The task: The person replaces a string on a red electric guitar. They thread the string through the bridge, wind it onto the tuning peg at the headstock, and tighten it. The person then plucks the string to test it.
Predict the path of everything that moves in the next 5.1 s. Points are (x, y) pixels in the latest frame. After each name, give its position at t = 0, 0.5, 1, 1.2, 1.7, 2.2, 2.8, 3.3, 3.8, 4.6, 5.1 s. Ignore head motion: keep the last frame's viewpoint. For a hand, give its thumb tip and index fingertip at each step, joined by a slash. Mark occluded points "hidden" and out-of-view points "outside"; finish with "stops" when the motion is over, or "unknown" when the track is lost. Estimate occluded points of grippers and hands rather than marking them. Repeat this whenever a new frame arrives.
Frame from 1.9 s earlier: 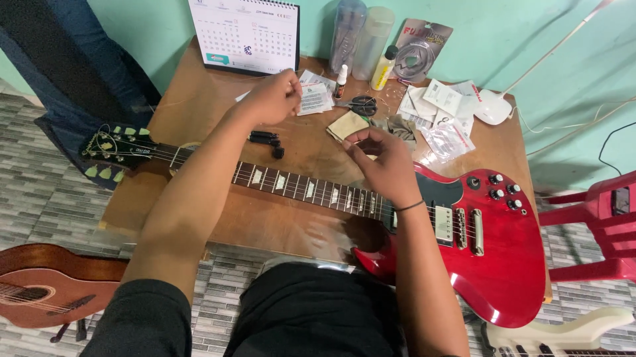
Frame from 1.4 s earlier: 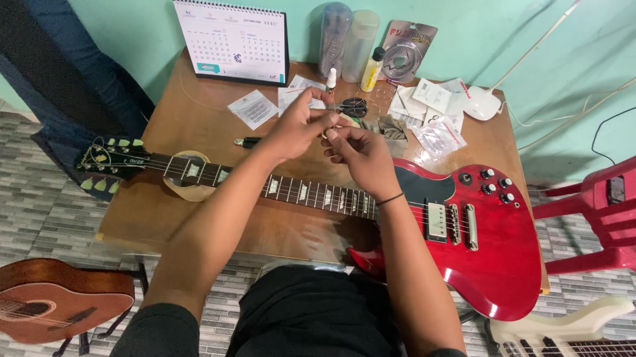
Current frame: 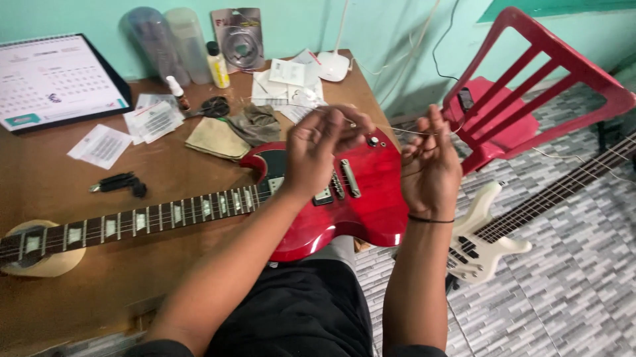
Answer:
thin metal guitar string: (390, 128) (377, 152) (377, 164) (380, 157) (374, 162) (370, 176) (362, 179) (360, 186) stops
left hand: (338, 113)/(354, 112) (336, 128)/(351, 128) (372, 154)/(375, 147) (383, 167)/(388, 164) (370, 169)/(365, 161) (369, 178)/(362, 184) (355, 170)/(352, 183) (344, 196)/(344, 186) (347, 195)/(343, 193) (351, 192)/(345, 190) (349, 191)/(346, 186)
right hand: (447, 126)/(431, 109) (465, 162)/(458, 153) (434, 165)/(452, 159) (395, 161)/(397, 155) (395, 160)/(382, 162) (377, 171)/(374, 170) (373, 183)/(368, 180) (374, 183)/(375, 187) (373, 185)/(377, 190) (366, 192)/(360, 176) (359, 187)/(359, 189)

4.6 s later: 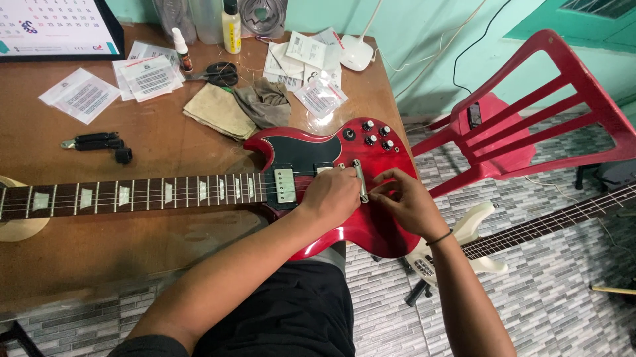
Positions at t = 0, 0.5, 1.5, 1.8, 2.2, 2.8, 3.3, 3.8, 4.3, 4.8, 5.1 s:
thin metal guitar string: (368, 193) (367, 192) (369, 189) (367, 192) (352, 187) (242, 169) (41, 187) outside outside outside outside
left hand: (358, 195)/(352, 191) (357, 193)/(353, 188) (355, 191)/(352, 185) (350, 185)/(350, 188) (346, 149)/(347, 154) (210, 100)/(180, 103) outside outside outside outside outside
right hand: (376, 199)/(371, 181) (370, 193)/(369, 194) (374, 187)/(375, 187) (370, 195)/(370, 192) (370, 193)/(367, 187) (326, 202)/(324, 183) (103, 187)/(98, 190) outside outside outside outside

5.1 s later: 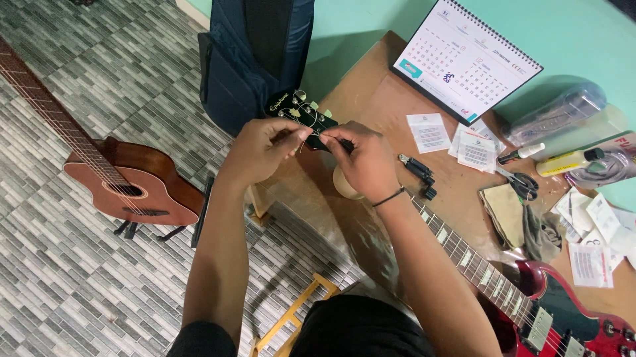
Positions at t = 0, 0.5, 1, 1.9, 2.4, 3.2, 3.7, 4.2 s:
thin metal guitar string: (316, 136) (308, 144) (307, 145) (307, 149) (307, 149) (312, 147) stops
left hand: (303, 134)/(308, 131) (297, 143)/(303, 140) (297, 142)/(299, 138) (300, 143)/(300, 152) (301, 144)/(299, 154) (301, 140)/(300, 142) stops
right hand: (328, 135)/(322, 136) (318, 151)/(310, 145) (322, 154)/(313, 147) (320, 154)/(314, 150) (321, 156)/(313, 151) (322, 152)/(318, 148) stops

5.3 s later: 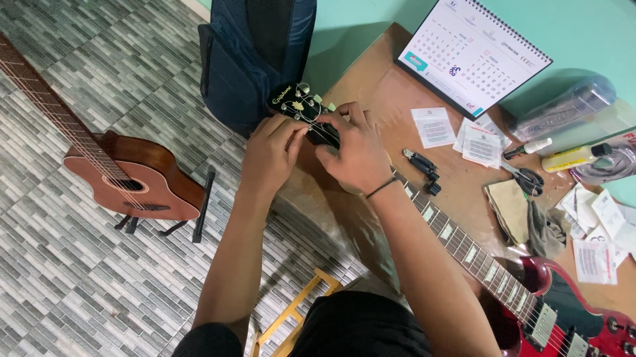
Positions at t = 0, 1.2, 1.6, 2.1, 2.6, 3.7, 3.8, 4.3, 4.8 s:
thin metal guitar string: (318, 132) (321, 136) (321, 135) (319, 137) (320, 144) (322, 147) (324, 148) (335, 147) (337, 145)
left hand: (306, 131)/(308, 128) (307, 144)/(315, 126) (307, 147)/(309, 130) (307, 143)/(306, 126) (310, 141)/(303, 125) (312, 144)/(311, 137) (319, 145)/(316, 138) (325, 150)/(320, 146) (328, 141)/(327, 138)
right hand: (323, 148)/(320, 122) (328, 153)/(323, 130) (326, 152)/(322, 130) (321, 153)/(320, 127) (318, 126)/(318, 125) (325, 122)/(326, 123) (325, 123)/(325, 123) (330, 122)/(327, 117) (329, 128)/(330, 121)

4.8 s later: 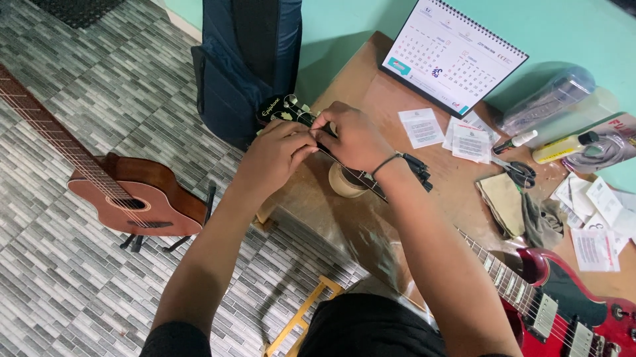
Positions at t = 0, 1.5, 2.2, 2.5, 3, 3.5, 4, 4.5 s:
thin metal guitar string: (326, 150) (327, 150) (327, 150) (328, 151) (331, 154) (377, 190) (447, 249) (530, 314)
left hand: (317, 147)/(316, 144) (303, 141)/(309, 125) (304, 134)/(303, 132) (310, 132)/(305, 134) (310, 136)/(307, 135) (362, 182)/(358, 178) (431, 242)/(428, 233) (522, 308)/(513, 298)
right hand: (317, 134)/(317, 127) (342, 171)/(340, 165) (342, 169)/(338, 162) (342, 169)/(338, 162) (341, 156)/(344, 156) (389, 199)/(391, 192) (463, 261)/(470, 256) (542, 320)/(549, 317)

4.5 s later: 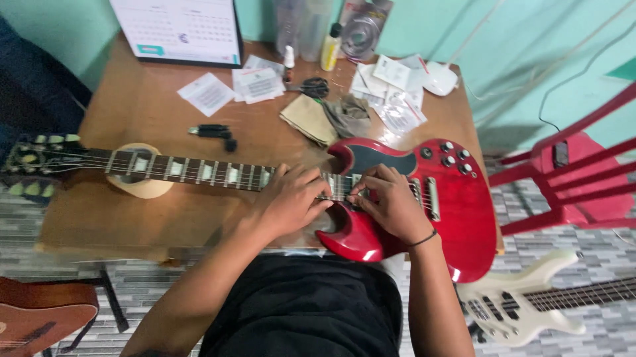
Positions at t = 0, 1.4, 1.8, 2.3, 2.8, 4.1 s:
thin metal guitar string: (340, 201) (338, 199) (338, 199) (338, 199) (298, 193) (190, 182)
left hand: (332, 201)/(321, 197) (415, 207)/(406, 202) (413, 200)/(405, 197) (409, 199)/(403, 198) (370, 199)/(359, 196) (78, 184)/(67, 184)
right hand: (351, 200)/(356, 195) (431, 214)/(432, 208) (428, 213)/(433, 210) (430, 217)/(429, 211) (395, 215)/(393, 206) (190, 183)/(201, 182)

